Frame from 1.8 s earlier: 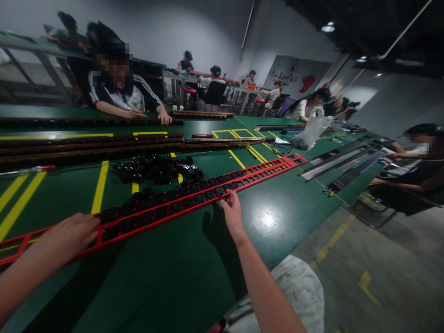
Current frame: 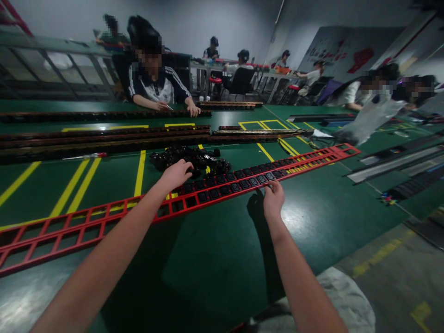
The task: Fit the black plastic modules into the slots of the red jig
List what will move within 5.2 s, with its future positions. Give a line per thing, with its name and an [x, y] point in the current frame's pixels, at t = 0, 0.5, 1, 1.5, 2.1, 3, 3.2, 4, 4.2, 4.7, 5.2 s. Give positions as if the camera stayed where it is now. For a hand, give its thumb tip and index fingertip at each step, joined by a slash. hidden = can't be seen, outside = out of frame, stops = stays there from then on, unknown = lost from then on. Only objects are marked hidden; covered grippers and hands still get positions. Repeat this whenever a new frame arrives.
bunch of black plastic modules: [170, 156] [170, 156] [170, 156] [170, 156] [180, 157] [184, 160] [184, 162] [152, 177] [141, 179] [145, 180] [136, 185]
black plastic module: hidden [161, 160] [154, 162] [157, 180] hidden hidden hidden hidden hidden hidden hidden
left hand: [191, 173]/[192, 170] [168, 166]/[168, 159] [160, 167]/[156, 159] [158, 184]/[162, 176] [180, 155]/[178, 149] [188, 154]/[193, 147] [190, 153]/[193, 149] [159, 164]/[155, 163] [136, 154]/[140, 156] [145, 162]/[150, 162] [162, 180]/[164, 183]

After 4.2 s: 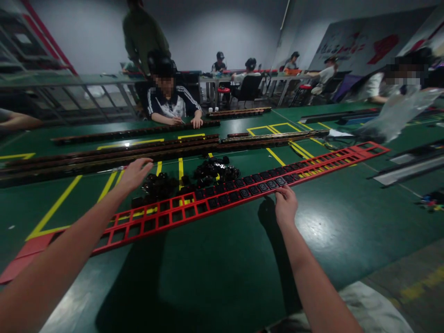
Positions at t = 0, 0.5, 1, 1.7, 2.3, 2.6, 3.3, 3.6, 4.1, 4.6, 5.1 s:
bunch of black plastic modules: [158, 188] [162, 189] [154, 193] [144, 196] stops
black plastic module: hidden hidden hidden hidden [196, 157] [180, 186] [181, 190] [185, 188] [185, 192] [196, 215] [201, 208]
left hand: [154, 166]/[158, 168] [161, 173]/[166, 172] [176, 189]/[178, 191] [199, 167]/[202, 168] [198, 161]/[201, 155] [181, 188]/[182, 180] [180, 195]/[183, 188] [185, 192]/[186, 191] [187, 196]/[190, 189] [198, 215]/[199, 211] [198, 213]/[202, 209]

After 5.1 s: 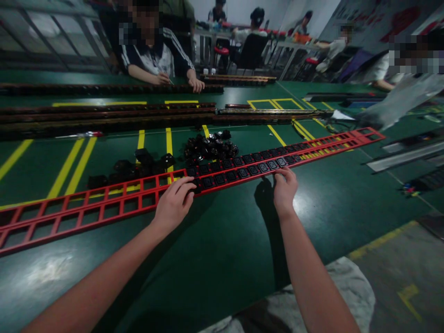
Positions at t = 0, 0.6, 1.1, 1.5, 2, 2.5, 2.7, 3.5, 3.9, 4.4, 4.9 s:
left hand: [190, 192]/[196, 188] [191, 192]/[195, 191] [191, 193]/[199, 186] [191, 195]/[201, 188] [191, 195]/[201, 189] [167, 174]/[163, 161] [167, 175]/[165, 164] [168, 177]/[167, 164] [174, 181]/[172, 167] [168, 180]/[174, 169] [167, 181]/[175, 170]

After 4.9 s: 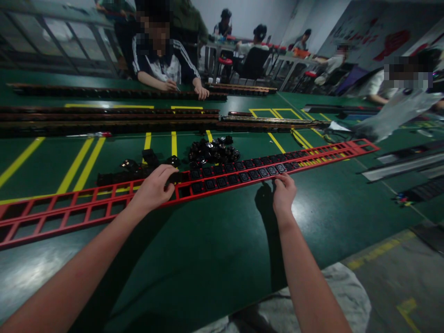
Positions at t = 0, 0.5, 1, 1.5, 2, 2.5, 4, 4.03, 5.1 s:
left hand: [172, 182]/[180, 171] [175, 182]/[183, 173] [180, 184]/[179, 179] [179, 188]/[183, 179] [176, 182]/[180, 175] [177, 181]/[178, 170] [170, 181]/[175, 172] stops

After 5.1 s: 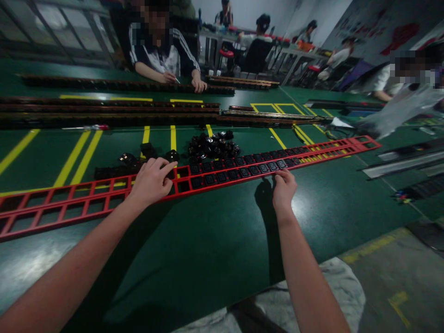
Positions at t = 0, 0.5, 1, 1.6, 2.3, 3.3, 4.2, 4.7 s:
black plastic module: [170, 173] [172, 173] [181, 181] [181, 183] [183, 187] stops
left hand: [168, 176]/[177, 163] [178, 178]/[178, 161] [185, 184]/[186, 172] [188, 187]/[186, 176] [187, 190]/[188, 182] [183, 191]/[182, 193] [182, 183]/[187, 185] [182, 183]/[187, 185]

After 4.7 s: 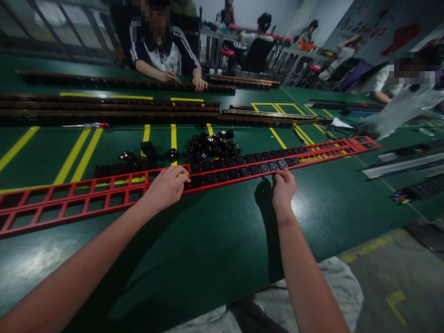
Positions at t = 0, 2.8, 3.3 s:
left hand: [183, 181]/[188, 183] outside unknown

